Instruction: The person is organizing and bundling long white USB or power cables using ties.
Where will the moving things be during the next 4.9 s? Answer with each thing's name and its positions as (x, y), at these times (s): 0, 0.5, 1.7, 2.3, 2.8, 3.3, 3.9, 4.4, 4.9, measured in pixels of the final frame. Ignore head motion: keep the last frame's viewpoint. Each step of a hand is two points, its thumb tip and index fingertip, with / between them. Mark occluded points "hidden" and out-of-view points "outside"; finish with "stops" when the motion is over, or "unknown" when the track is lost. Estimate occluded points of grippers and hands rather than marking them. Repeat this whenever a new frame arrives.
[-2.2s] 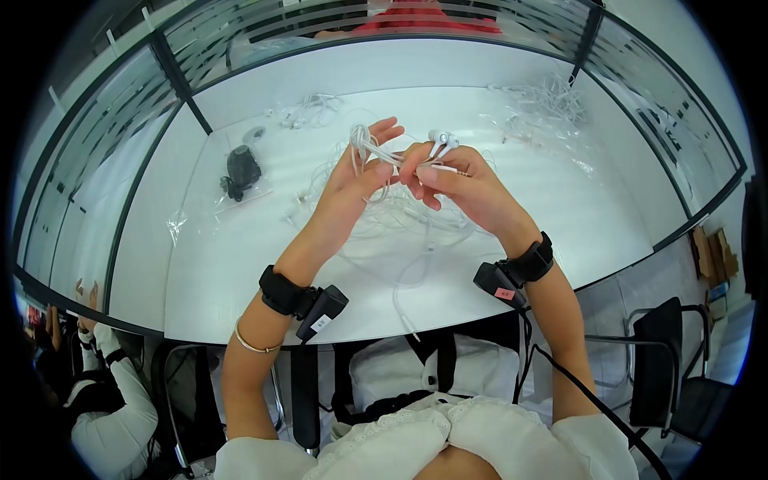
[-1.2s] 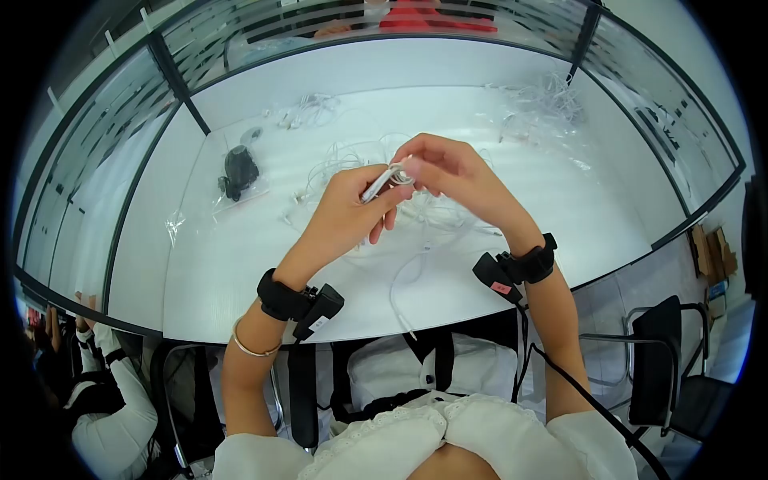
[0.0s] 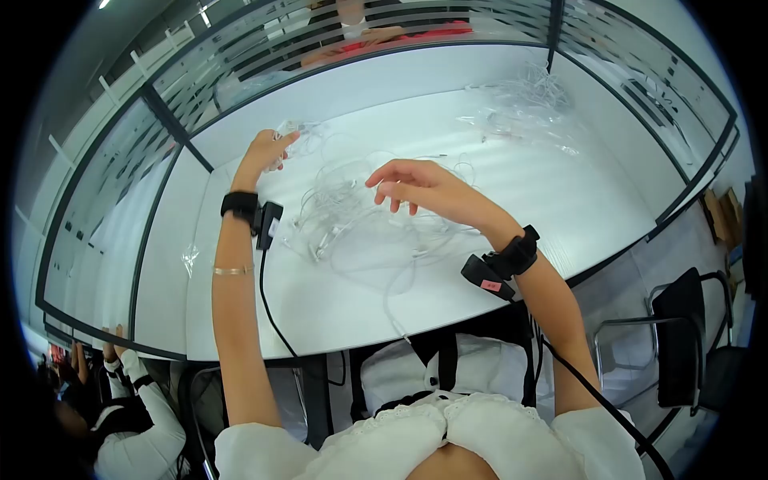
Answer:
long white earphone cable: hidden hidden hidden hidden (409, 156) (375, 151) (364, 182) (385, 147) (391, 166)
tangle of white cables: (366, 218) (366, 218) (396, 193) (387, 198) (391, 197) (379, 190) (377, 214) stops
left hand: (297, 131)/(287, 145) (279, 114)/(275, 115) (327, 216)/(331, 196) (321, 200)/(326, 202) (259, 180)/(269, 180) (335, 214)/(337, 217) (333, 199)/(331, 180) (253, 176)/(260, 182) (282, 176)/(285, 182)
right hand: (386, 188)/(375, 190) (391, 197)/(380, 197) (394, 145)/(403, 144) (406, 161)/(402, 150) (405, 160)/(404, 155) (390, 116)/(373, 144) (361, 185)/(362, 184) (459, 79)/(454, 107) (494, 88)/(480, 97)

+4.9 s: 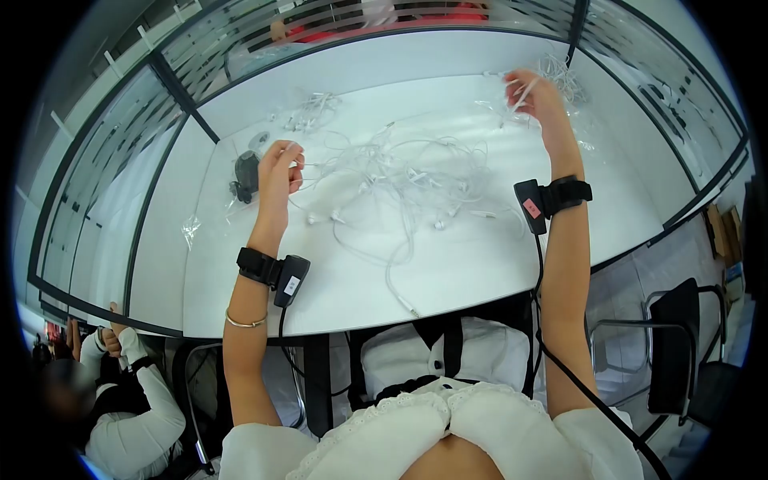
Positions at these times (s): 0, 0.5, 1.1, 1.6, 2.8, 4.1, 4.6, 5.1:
long white earphone cable: (414, 142) (341, 179) (364, 175) (377, 147) (381, 141) outside (387, 2) outside
tangle of white cables: (402, 186) (403, 179) (388, 189) (393, 184) (398, 179) (403, 153) (399, 153) (396, 158)
left hand: (297, 145)/(299, 151) (355, 193)/(346, 167) (342, 185)/(342, 168) (347, 167)/(348, 168) (329, 156)/(338, 163) outside (358, 14)/(364, 28) (320, 27)/(332, 34)
right hand: (522, 75)/(507, 82) (504, 114)/(480, 93) (400, 175)/(391, 167) (412, 141)/(409, 136) (429, 131)/(417, 126) (411, 29)/(417, 35) outside outside

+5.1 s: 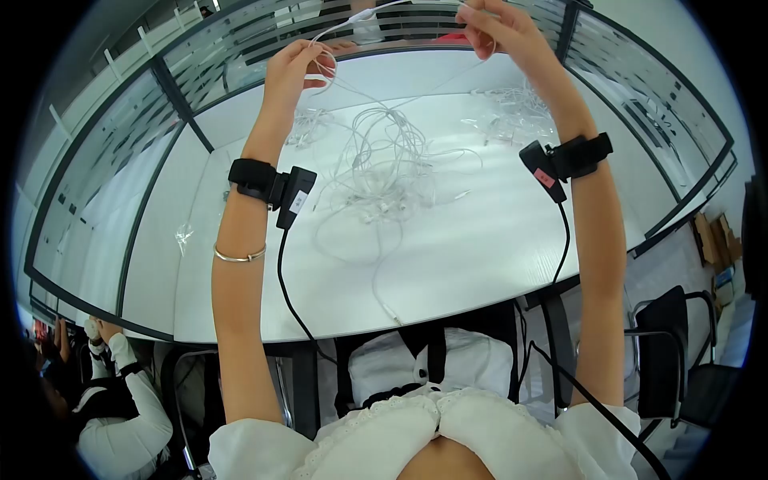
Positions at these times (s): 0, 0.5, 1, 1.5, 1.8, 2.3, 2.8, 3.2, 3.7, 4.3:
long white earphone cable: (365, 16) (367, 15) (431, 23) (451, 32) (427, 46) (416, 25) (443, 37) (473, 10) (345, 27) (155, 135)
tangle of white cables: (384, 174) (394, 154) (409, 160) (403, 163) (372, 154) (363, 209) stops
left hand: (319, 48)/(329, 55) outside (381, 48)/(384, 60) (354, 45)/(354, 54) outside outside (333, 81)/(297, 81) (256, 30)/(242, 66) (134, 77)/(135, 100) (138, 118)/(145, 144)
right hand: (476, 10)/(473, 25) (486, 26)/(487, 23) outside outside outside/(597, 26) (576, 50)/(575, 51) (630, 46)/(610, 42) (680, 81)/(675, 67) (684, 123)/(678, 111) (714, 151)/(706, 143)

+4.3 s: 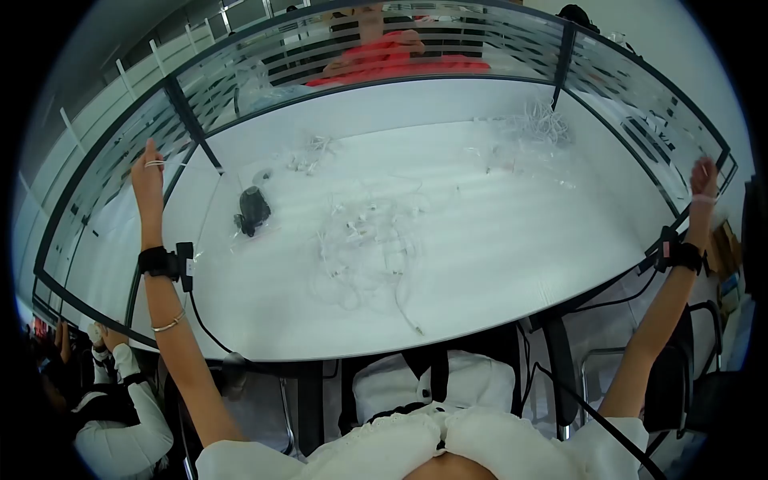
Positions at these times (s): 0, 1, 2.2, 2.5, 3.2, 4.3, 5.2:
long white earphone cable: (174, 163) (412, 141) (364, 173) (326, 112) (410, 163) (350, 194) (386, 122)
left hand: (152, 139)/(159, 164) (415, 147)/(413, 160) (315, 107)/(309, 133) (220, 109)/(224, 137) (295, 217)/(286, 233) (284, 207)/(279, 226) (378, 194)/(354, 186)
right hand: (711, 162)/(702, 155) (445, 58)/(417, 126) (396, 131)/(351, 187) (422, 125)/(428, 161) (539, 120)/(545, 140) (421, 188)/(443, 214) (434, 57)/(451, 104)

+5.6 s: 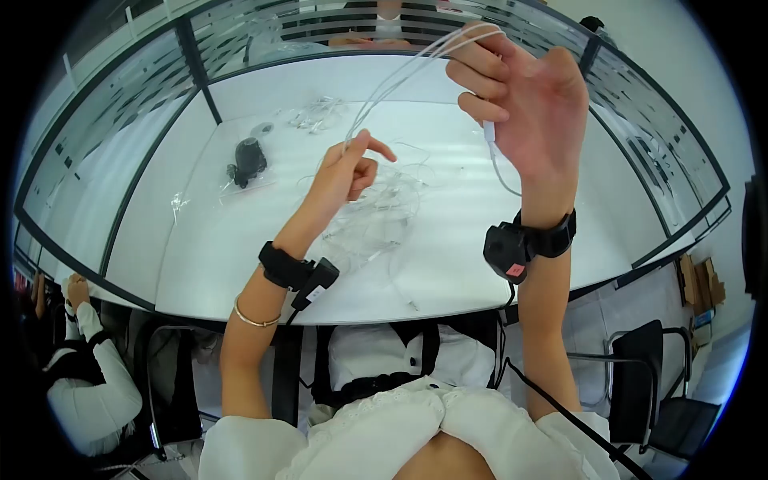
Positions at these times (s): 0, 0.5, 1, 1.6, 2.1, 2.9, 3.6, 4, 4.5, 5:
long white earphone cable: (414, 68) (395, 78) (429, 111) (433, 137) (447, 138) (472, 119) (419, 115) (414, 74) (450, 96) (492, 102)
left hand: (369, 132)/(390, 160) (368, 135)/(403, 150) (412, 201)/(375, 206) (348, 173)/(328, 177) (360, 146)/(332, 182) (380, 171)/(392, 193) (468, 116)/(485, 156) (436, 58)/(424, 100) (462, 118)/(443, 155) (463, 123)/(437, 165)
right hand: (529, 62)/(511, 55) (477, 32)/(475, 45) (524, 25)/(523, 39) (513, 124)/(536, 136) (548, 86)/(550, 113) (516, 34)/(523, 73) (413, 49)/(456, 67) outside (489, 21)/(494, 75) outside/(578, 25)

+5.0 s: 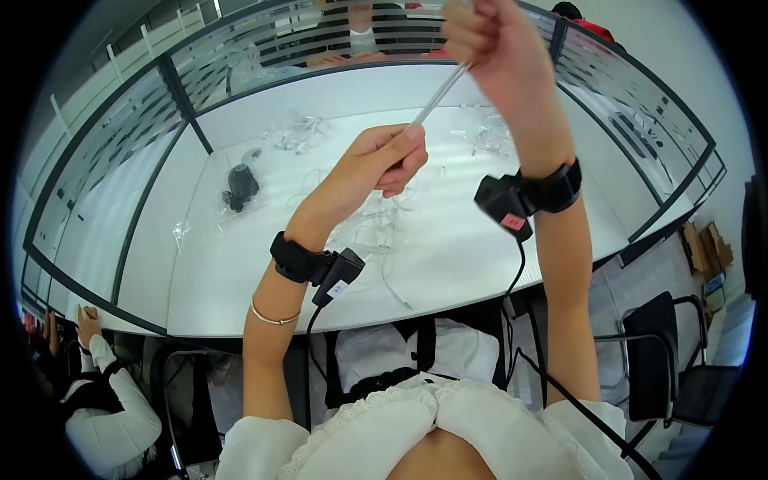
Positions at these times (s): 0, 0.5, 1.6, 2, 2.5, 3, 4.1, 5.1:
long white earphone cable: (438, 98) (454, 89) (362, 55) (395, 89) (401, 108) (399, 117) (432, 137) (454, 192)
left hand: (417, 123)/(399, 165) (385, 125)/(395, 161) (324, 132)/(309, 168) (368, 94)/(377, 134) (400, 123)/(405, 157) (391, 120)/(414, 152) (420, 167)/(411, 197) (395, 248)/(365, 273)
right hand: outside/(510, 8) outside/(565, 14) (491, 13)/(516, 55) (417, 11)/(443, 54) (404, 22)/(427, 61) (391, 38)/(420, 74) (447, 43)/(460, 70) (533, 103)/(533, 151)

